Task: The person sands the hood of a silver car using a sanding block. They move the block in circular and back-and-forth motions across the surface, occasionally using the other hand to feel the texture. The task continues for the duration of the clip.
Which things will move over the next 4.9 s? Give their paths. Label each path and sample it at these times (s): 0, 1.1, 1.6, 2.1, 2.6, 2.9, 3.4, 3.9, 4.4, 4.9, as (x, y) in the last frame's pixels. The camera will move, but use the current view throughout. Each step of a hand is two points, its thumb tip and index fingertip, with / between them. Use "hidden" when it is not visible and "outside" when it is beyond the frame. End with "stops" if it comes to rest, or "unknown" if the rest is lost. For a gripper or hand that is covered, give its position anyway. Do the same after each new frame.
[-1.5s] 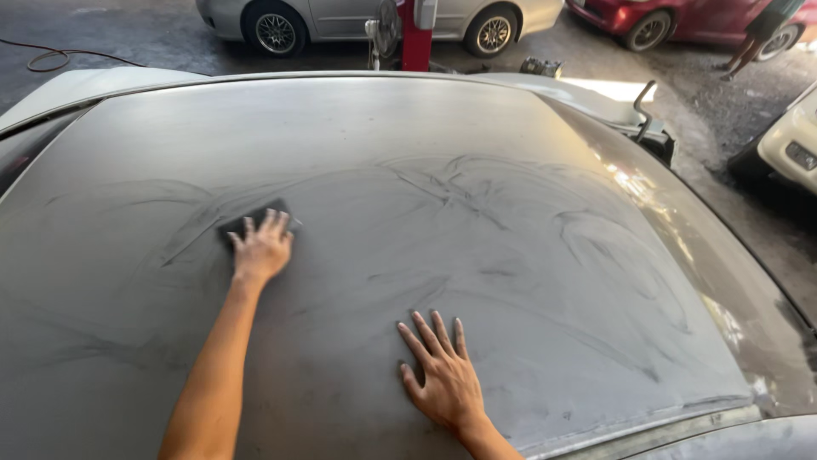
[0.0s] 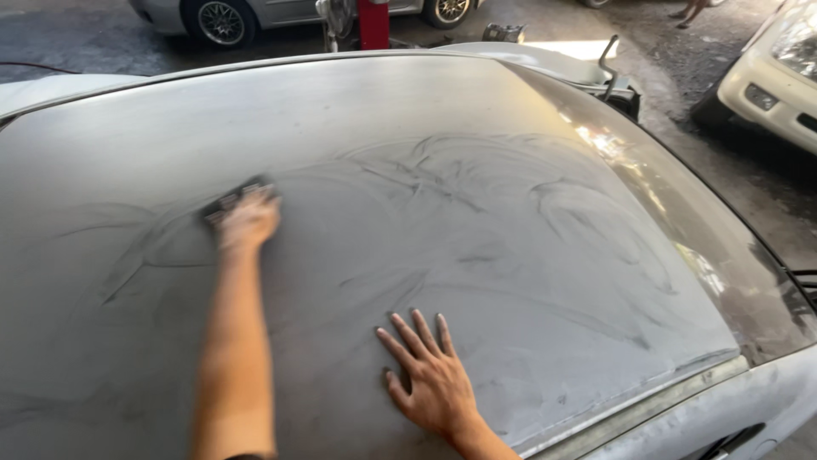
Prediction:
dark gray sanding pad: (239, 204) (307, 205) (350, 237) (276, 273) (151, 290) (352, 222) (277, 301) (160, 288) (230, 221) (318, 207)
left hand: (278, 191)/(269, 176) (338, 215)/(335, 193) (372, 258)/(375, 234) (308, 298)/(307, 269) (201, 284)/(187, 257) (371, 240)/(371, 217) (308, 327)/(309, 297) (205, 279)/(192, 252) (269, 215)/(256, 199) (354, 216)/(347, 192)

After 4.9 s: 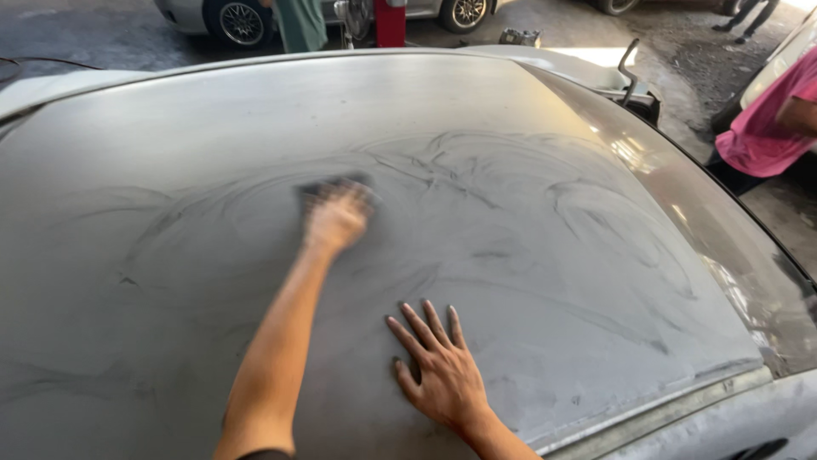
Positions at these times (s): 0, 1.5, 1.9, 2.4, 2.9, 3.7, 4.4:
dark gray sanding pad: (334, 195) (212, 231) (372, 231) (280, 262) (170, 254) (220, 276) (198, 272)
left hand: (370, 204)/(363, 182) (252, 223)/(237, 204) (397, 254)/(402, 224) (323, 279)/(320, 245) (221, 241)/(206, 222) (261, 292)/(256, 263) (248, 277)/(235, 249)

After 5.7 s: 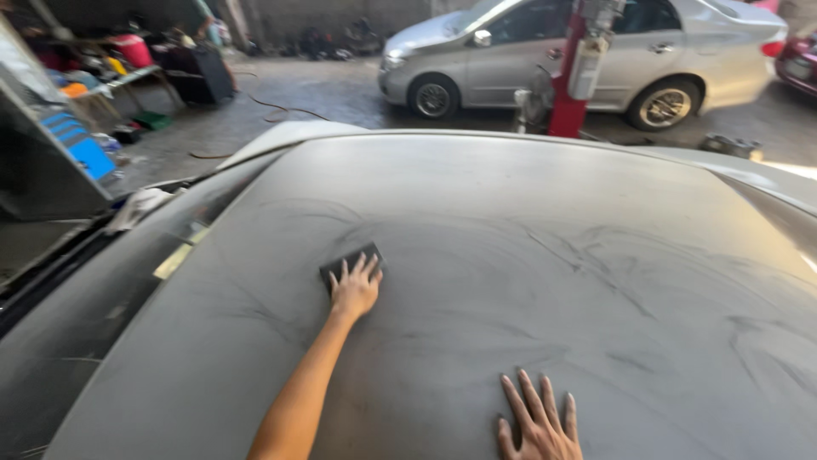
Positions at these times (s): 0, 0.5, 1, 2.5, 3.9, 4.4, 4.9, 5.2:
dark gray sanding pad: (351, 268) (477, 266) (431, 334) (437, 339) (427, 332) stops
left hand: (384, 270)/(375, 249) (511, 285)/(506, 264) (453, 367)/(460, 334) (472, 356)/(464, 329) (457, 357)/(448, 323) (459, 355)/(451, 324) (456, 354)/(447, 327) (453, 352)/(445, 328)
right hand: (503, 420)/(507, 373) (506, 424)/(512, 376) (506, 424)/(515, 381) (505, 407)/(514, 367) (514, 410)/(505, 372) stops

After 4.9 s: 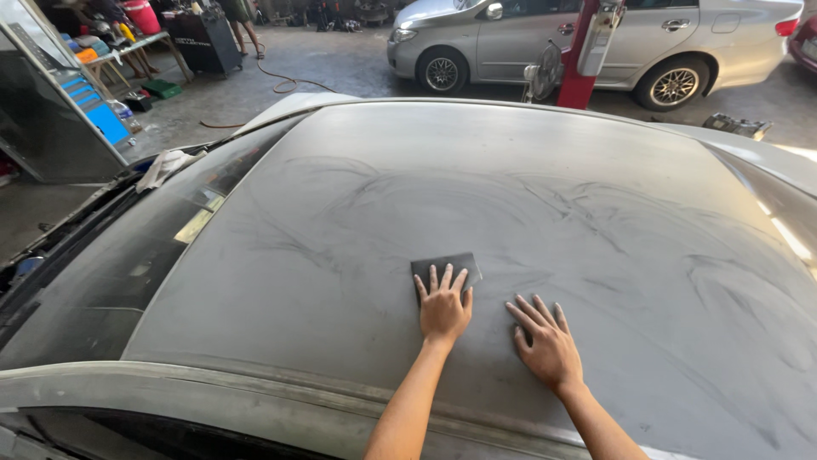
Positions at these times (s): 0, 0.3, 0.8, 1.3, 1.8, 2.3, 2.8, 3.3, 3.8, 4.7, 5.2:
dark gray sanding pad: (446, 273) (445, 272) (443, 272) (443, 270) (444, 270) (444, 270) (485, 277) (406, 227) (419, 205) (542, 253) (469, 257)
left hand: (470, 288)/(463, 267) (468, 286)/(462, 268) (466, 284)/(461, 267) (465, 284)/(458, 267) (466, 283)/(459, 267) (465, 284)/(459, 268) (503, 304)/(507, 276) (429, 244)/(428, 225) (450, 206)/(444, 191) (550, 280)/(561, 257) (481, 290)/(491, 263)
right hand: (518, 329)/(510, 301) (517, 329)/(510, 301) (515, 327)/(509, 300) (513, 327)/(509, 300) (514, 326)/(509, 300) (515, 326)/(510, 300) (514, 328)/(519, 300) (516, 336)/(520, 296) (525, 336)/(529, 302) (521, 345)/(525, 314) (526, 341)/(531, 306)

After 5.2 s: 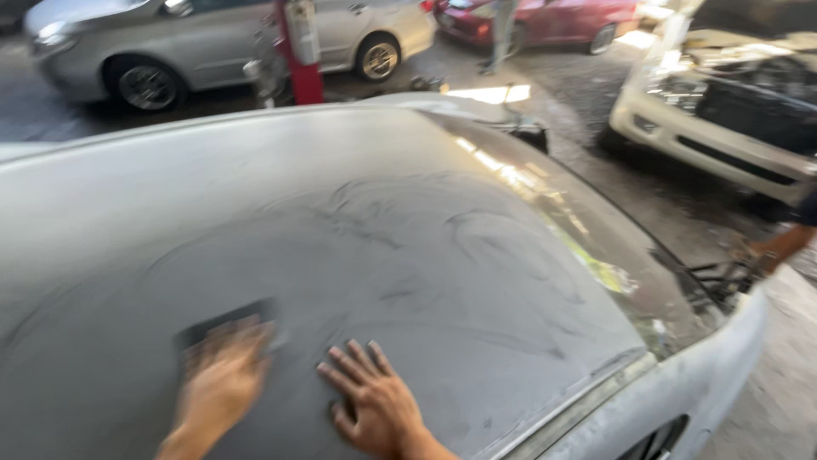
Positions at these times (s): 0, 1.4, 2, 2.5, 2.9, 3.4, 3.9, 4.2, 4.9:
dark gray sanding pad: (229, 333) (313, 289) (276, 330) (64, 331) (151, 278) (303, 254) (296, 301) (215, 254) (197, 260)
left hand: (263, 364)/(262, 324) (333, 316)/(338, 293) (283, 364)/(289, 330) (161, 319)/(147, 292) (207, 278)/(191, 255) (319, 273)/(316, 249) (319, 319)/(319, 292) (265, 256)/(249, 236) (256, 254)/(239, 234)

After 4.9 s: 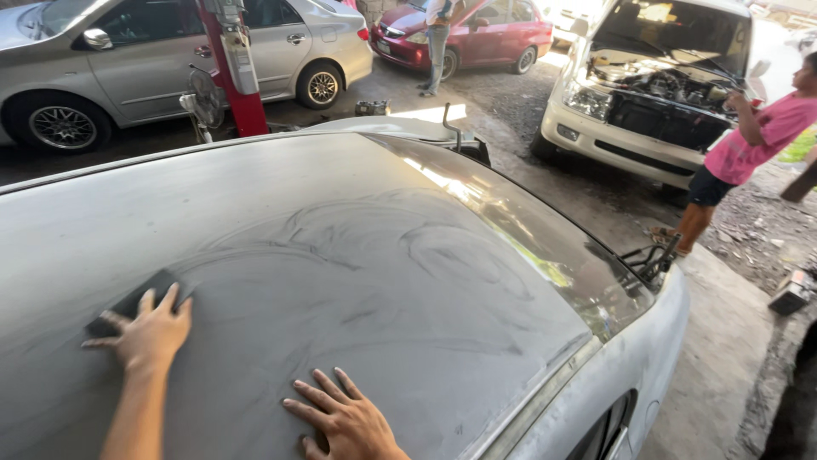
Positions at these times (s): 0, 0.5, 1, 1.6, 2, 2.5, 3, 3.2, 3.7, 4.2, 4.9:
dark gray sanding pad: (135, 308) (262, 273) (256, 347) (279, 383) (287, 362) (295, 240) (241, 255) (315, 253) (314, 241) (232, 276) (251, 278)
left hand: (203, 294)/(183, 275) (304, 277)/(290, 255) (269, 359)/(279, 326) (260, 428)/(227, 393) (255, 449)/(232, 414) (257, 459)/(205, 433) outside/(195, 442) outside/(196, 442) outside/(195, 442) stops
right hand: (308, 444)/(289, 401) (301, 440)/(287, 396) (299, 414)/(314, 350) (296, 402)/(276, 375) (306, 383)/(275, 369) (284, 258)/(265, 245) (236, 283)/(219, 263) (294, 277)/(286, 255) (286, 259)/(279, 244) (226, 305)/(210, 284) (242, 306)/(226, 281)

